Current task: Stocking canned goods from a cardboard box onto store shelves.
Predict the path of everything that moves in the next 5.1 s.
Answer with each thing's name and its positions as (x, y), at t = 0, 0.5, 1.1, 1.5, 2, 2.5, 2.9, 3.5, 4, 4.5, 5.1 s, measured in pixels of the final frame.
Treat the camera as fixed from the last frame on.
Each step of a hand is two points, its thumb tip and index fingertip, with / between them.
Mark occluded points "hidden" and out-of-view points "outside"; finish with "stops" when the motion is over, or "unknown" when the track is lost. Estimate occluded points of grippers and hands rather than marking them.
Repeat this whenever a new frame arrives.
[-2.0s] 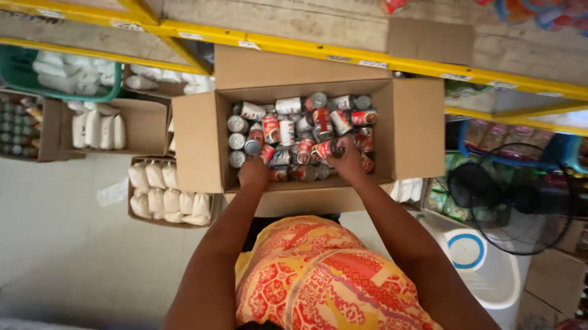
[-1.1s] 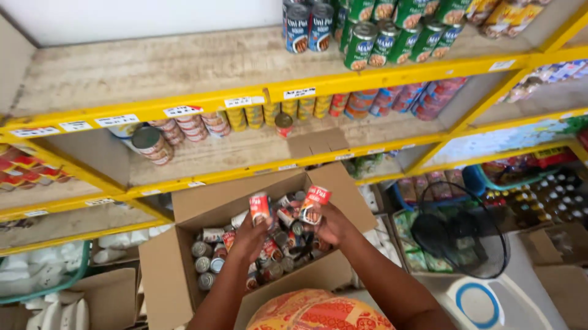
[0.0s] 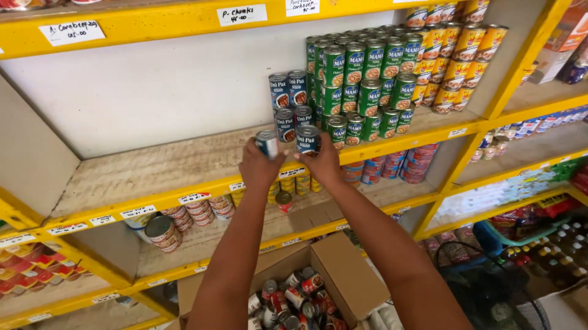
blue and red Uni-Pak squid can: (267, 145) (282, 147) (289, 140) (267, 84) (270, 59) (274, 62) (276, 63) (276, 64) (276, 64) (273, 70) (273, 70)
blue and red Uni-Pak squid can: (308, 141) (306, 142) (308, 139) (296, 82) (290, 53) (290, 57) (291, 59) (292, 60) (291, 65) stops
left hand: (284, 154)/(251, 141) (288, 164)/(263, 139) (295, 155)/(280, 142) (278, 93)/(259, 83) (274, 70)/(261, 58) (277, 72)/(266, 63) (278, 73)/(268, 66) (280, 77)/(265, 64) (280, 83)/(265, 69) (281, 86)/(264, 69) (256, 212)/(256, 206)
right hand: (295, 153)/(313, 135) (294, 155)/(314, 135) (301, 148)/(317, 130) (290, 93)/(305, 72) (286, 66)/(298, 41) (288, 70)/(298, 47) (289, 69)/(301, 48) (290, 79)/(303, 56) (291, 86)/(303, 60) (296, 111)/(309, 82) (318, 208)/(315, 193)

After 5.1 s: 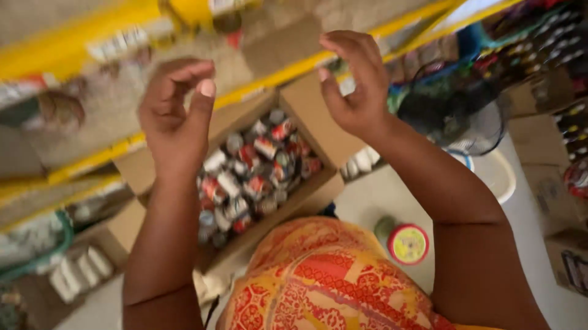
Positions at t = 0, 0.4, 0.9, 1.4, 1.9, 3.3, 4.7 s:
blue and red Uni-Pak squid can: hidden hidden hidden (234, 185) (294, 181) (284, 128) outside
blue and red Uni-Pak squid can: hidden hidden hidden hidden hidden (247, 128) outside
left hand: (208, 85)/(204, 71) (194, 151)/(194, 148) (218, 178)/(214, 178) (222, 180)/(229, 178) (240, 182)/(244, 185) (254, 146)/(243, 116) outside
right hand: (326, 69)/(325, 40) (308, 150)/(304, 145) (296, 181)/(295, 173) (281, 194)/(280, 192) (295, 192)/(289, 178) (285, 142)/(275, 103) outside

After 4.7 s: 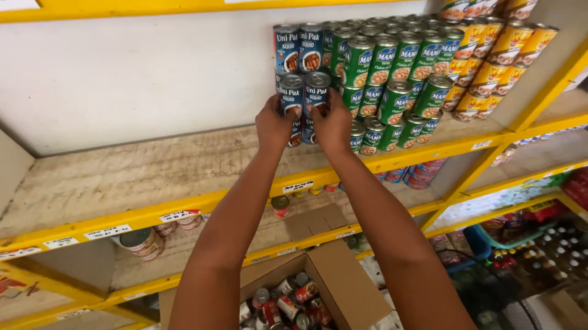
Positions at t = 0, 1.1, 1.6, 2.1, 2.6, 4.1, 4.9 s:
blue and red Uni-Pak squid can: hidden hidden hidden hidden hidden (253, 291) (273, 265)
dark red Mama's can: hidden hidden hidden hidden hidden (330, 301) (325, 266)
left hand: (298, 109)/(284, 94) (303, 121)/(278, 96) (284, 165)/(267, 142) (217, 305)/(213, 306) (258, 325)/(253, 320) (263, 292)/(250, 285) (265, 266)/(263, 255)
right hand: (310, 107)/(325, 85) (313, 106)/(329, 85) (327, 178)/(334, 154) (295, 311)/(292, 305) (310, 325)/(309, 323) (329, 306)/(326, 287) (324, 283)/(318, 251)

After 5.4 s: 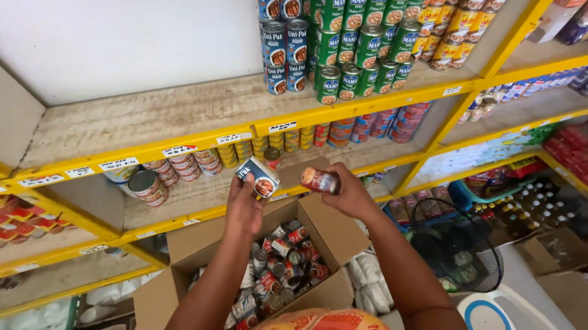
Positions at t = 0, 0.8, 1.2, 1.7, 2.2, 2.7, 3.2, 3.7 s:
blue and red Uni-Pak squid can: (258, 178) (263, 185) (274, 153) (261, 98) (255, 98) (217, 109) (166, 133) (196, 128)
dark red Mama's can: (321, 181) (317, 165) (323, 148) (328, 104) (319, 110) (295, 111) (245, 97) (250, 97)
left hand: (249, 177)/(249, 167) (257, 185)/(256, 176) (279, 157)/(265, 139) (268, 102)/(253, 85) (261, 101)/(248, 85) (224, 112)/(210, 97) (171, 139)/(153, 121) (199, 134)/(187, 118)
right hand: (323, 196)/(326, 174) (326, 169)/(322, 158) (312, 163)/(330, 140) (309, 115)/(325, 96) (330, 108)/(313, 102) (292, 117)/(295, 102) (240, 105)/(250, 93) (249, 105)/(256, 88)

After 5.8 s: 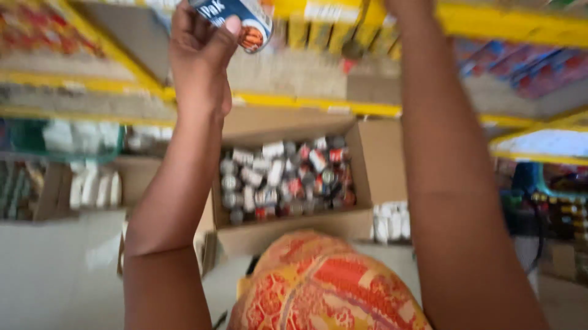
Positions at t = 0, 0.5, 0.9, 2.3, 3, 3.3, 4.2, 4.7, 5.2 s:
blue and red Uni-Pak squid can: (234, 18) outside outside outside outside outside outside outside outside
left hand: (235, 27)/(214, 2) outside outside outside outside outside outside outside outside
right hand: outside outside outside outside outside outside (399, 25)/(405, 10) (426, 21)/(431, 9) (425, 23)/(431, 13)

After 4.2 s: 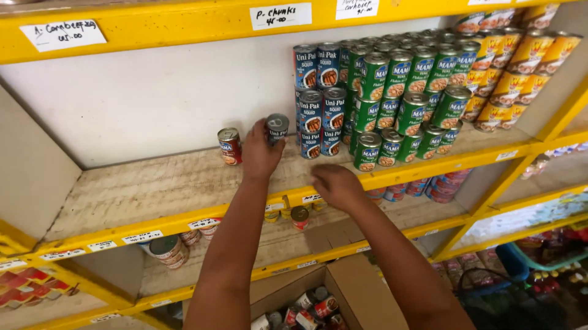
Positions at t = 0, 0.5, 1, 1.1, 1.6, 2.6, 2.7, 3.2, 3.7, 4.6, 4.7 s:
blue and red Uni-Pak squid can: (277, 130) (293, 89) (336, 63) (335, 64) (336, 62) (338, 68) (338, 70) hidden hidden hidden hidden
left hand: (286, 140)/(266, 119) (313, 97)/(286, 79) (350, 71)/(324, 60) (350, 73)/(323, 61) (350, 72)/(324, 58) (351, 77)/(327, 58) (351, 79)/(327, 60) (328, 141)/(313, 136) (261, 323)/(258, 318) outside outside
right hand: (310, 184)/(310, 174) (323, 179)/(323, 171) (324, 180)/(324, 173) (324, 180)/(324, 173) (324, 179)/(325, 174) (326, 180)/(327, 175) (326, 181)/(327, 176) (321, 203)/(323, 198) unknown

